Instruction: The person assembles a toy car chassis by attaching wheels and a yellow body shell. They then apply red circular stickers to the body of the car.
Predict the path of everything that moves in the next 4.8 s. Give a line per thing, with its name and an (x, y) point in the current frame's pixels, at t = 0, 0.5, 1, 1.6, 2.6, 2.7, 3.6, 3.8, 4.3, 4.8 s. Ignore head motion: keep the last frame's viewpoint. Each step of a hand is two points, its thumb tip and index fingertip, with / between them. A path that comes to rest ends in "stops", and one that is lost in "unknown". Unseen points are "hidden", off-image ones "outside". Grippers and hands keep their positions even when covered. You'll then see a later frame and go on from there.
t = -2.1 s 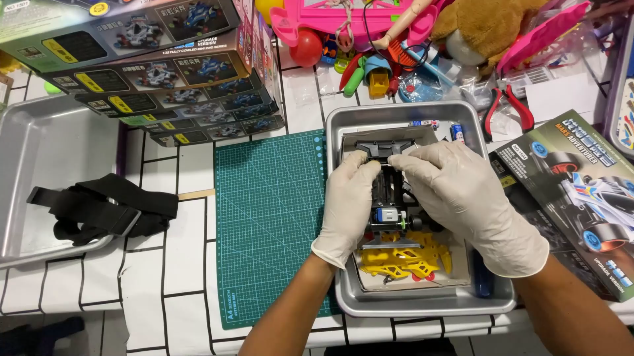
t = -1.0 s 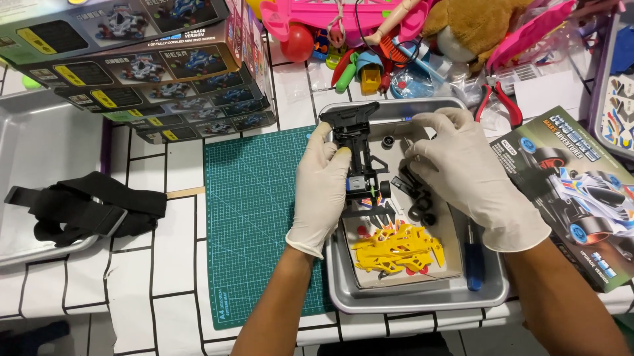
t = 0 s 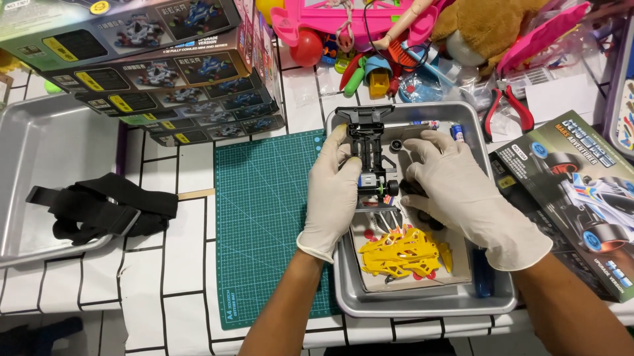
black toy car chassis: (369, 160) (360, 152) (365, 155) (367, 154) (373, 158) (373, 157) (376, 163) (379, 165) (385, 168) (389, 168)
small black plastic clip: (405, 194) (405, 194) (405, 194) (405, 194) (405, 194) (405, 194) (404, 189) (404, 175) (395, 169) (410, 170)
left hand: (354, 159)/(344, 127) (348, 152)/(334, 120) (352, 154)/(339, 122) (356, 154)/(343, 124) (357, 168)/(344, 126) (357, 168)/(343, 127) (363, 165)/(348, 128) (368, 164)/(350, 133) (393, 168)/(395, 161) (395, 171)/(396, 167)
right hand: (404, 203)/(422, 185) (405, 179)/(404, 178) (440, 177)/(435, 183) (449, 201)/(447, 198) (419, 185)/(423, 178) (419, 184)/(423, 177) (419, 187)/(423, 177) (411, 180)/(417, 173) (402, 176)/(406, 171) (410, 165)/(411, 148)

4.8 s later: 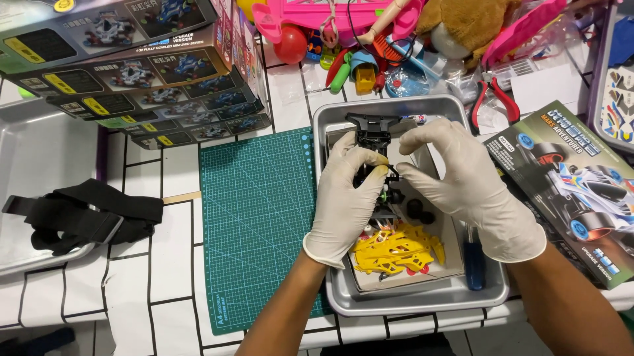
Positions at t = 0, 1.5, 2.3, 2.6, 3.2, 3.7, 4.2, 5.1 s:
black toy car chassis: (376, 166) (391, 173) (390, 175) (390, 171) (400, 175) stops
small black plastic clip: (391, 170) (393, 144) (391, 146) hidden hidden hidden hidden hidden
left hand: (383, 169)/(383, 165) (385, 174)/(384, 136) (384, 175)/(386, 136) (382, 174)/(381, 136) (386, 172)/(393, 138) (386, 171)/(391, 137) (387, 172)/(393, 140) (384, 171)/(393, 143)
right hand: (398, 163)/(398, 145) (405, 145)/(403, 144) (405, 147)/(402, 144) (408, 141)/(398, 134) (407, 151)/(405, 113) (409, 150)/(404, 116) (408, 148)/(405, 121) (404, 160)/(400, 116)

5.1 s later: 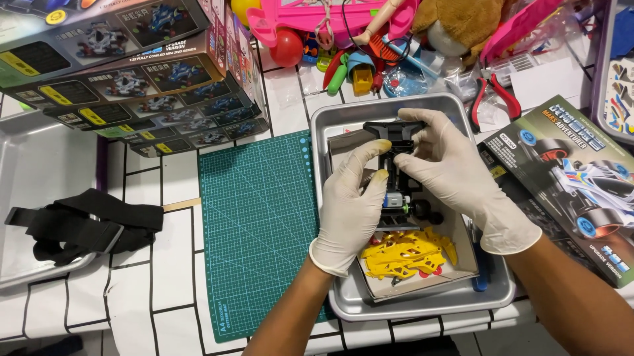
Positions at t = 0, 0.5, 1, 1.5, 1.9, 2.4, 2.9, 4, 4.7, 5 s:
black toy car chassis: (395, 176) (394, 177) (396, 180) (398, 182) (393, 181) (394, 179) (395, 179) (376, 173) (365, 172) (368, 172)
black plastic gear cover: hidden hidden hidden hidden hidden hidden hidden (413, 174) (402, 176) (399, 177)
left hand: (381, 173)/(389, 144) (380, 174)/(387, 145) (380, 172)/(388, 147) (381, 173)/(390, 148) (376, 171)/(386, 145) (376, 170)/(385, 145) (380, 169)/(389, 146) (359, 163)/(348, 143) (353, 160)/(347, 144) (359, 157)/(347, 142)
right hand: (401, 161)/(396, 116) (402, 157)/(397, 115) (399, 150)/(391, 120) (403, 153)/(393, 126) (399, 160)/(392, 121) (403, 159)/(391, 122) (404, 159)/(390, 125) (404, 140)/(406, 113) (405, 185)/(409, 175) (406, 188)/(406, 177)

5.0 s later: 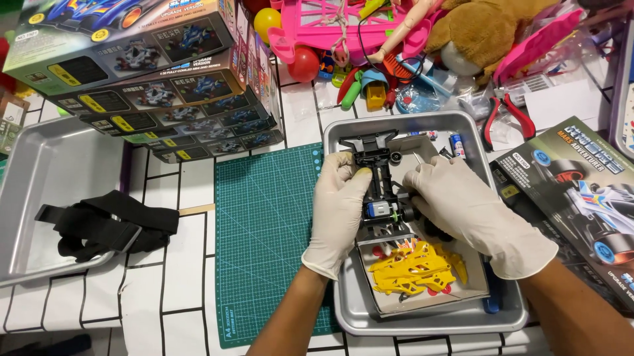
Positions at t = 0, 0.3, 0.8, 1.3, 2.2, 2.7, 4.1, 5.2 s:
black toy car chassis: (380, 186) (381, 187) (370, 184) (363, 178) (393, 189) (405, 200) (401, 205) (400, 214)
black plastic gear cover: (411, 192) (408, 192) (415, 211) (406, 203) (426, 157) (413, 169) (399, 170) (395, 177)
left hand: (372, 171)/(361, 156) (370, 171)/(357, 159) (352, 166)/(343, 159) (352, 167)/(340, 147) (379, 178)/(369, 151) (394, 186)/(390, 163) (387, 178)/(387, 168) (385, 178)/(385, 185)
right hand: (419, 204)/(418, 193) (414, 197)/(415, 187) (417, 195)/(422, 185) (415, 217)/(413, 205) (421, 168)/(430, 148) (410, 177)/(409, 157) (413, 177)/(400, 163) (419, 178)/(410, 177)

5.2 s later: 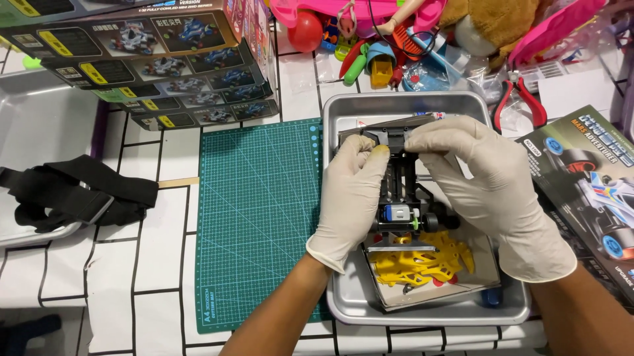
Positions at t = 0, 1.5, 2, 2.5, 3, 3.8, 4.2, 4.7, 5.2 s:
black toy car chassis: (398, 188) (402, 183) (397, 177) (401, 184) (406, 163) (363, 146) (363, 149) (373, 151) (377, 154)
left hand: (384, 149)/(382, 157) (388, 146)/(381, 161) (388, 144)/(382, 151) (403, 147)/(395, 148) (414, 170)/(410, 125) (352, 130)/(373, 108) (350, 121)/(351, 107) (352, 128)/(339, 105) (355, 134)/(356, 112)
right hand: (422, 148)/(413, 146) (415, 143)/(410, 116) (410, 148)/(419, 104) (413, 152)/(404, 131) (421, 139)/(424, 115) (424, 177)/(417, 178) (409, 149)/(383, 129) (428, 152)/(438, 137) (440, 143)/(447, 140)

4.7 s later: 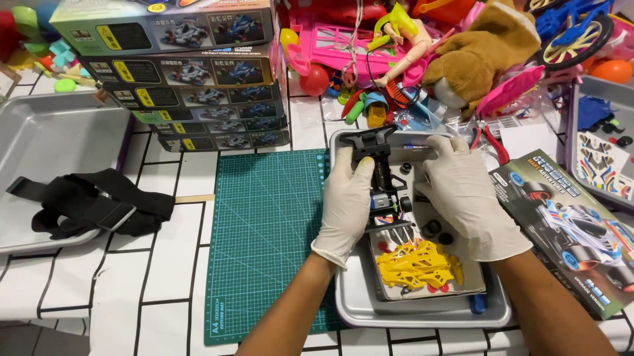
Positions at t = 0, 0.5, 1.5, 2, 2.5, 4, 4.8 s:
black toy car chassis: (380, 181) (385, 183) (382, 191) (395, 194) (395, 192) (405, 194) (400, 191)
metal axle with wheel hub: (418, 179) (417, 180) (425, 168) (409, 167) (401, 164) (410, 166) (402, 161)
left hand: (364, 161)/(351, 143) (368, 165)/(367, 148) (374, 167)/(357, 150) (394, 172)/(383, 147) (392, 170)/(384, 150) (405, 179)/(403, 168) (395, 166)/(377, 153)
right hand: (421, 187)/(429, 174) (431, 180)/(437, 177) (424, 161)/(420, 156) (417, 164)/(424, 158) (420, 160)/(423, 154) (431, 161)/(427, 160) (411, 167)/(416, 158)

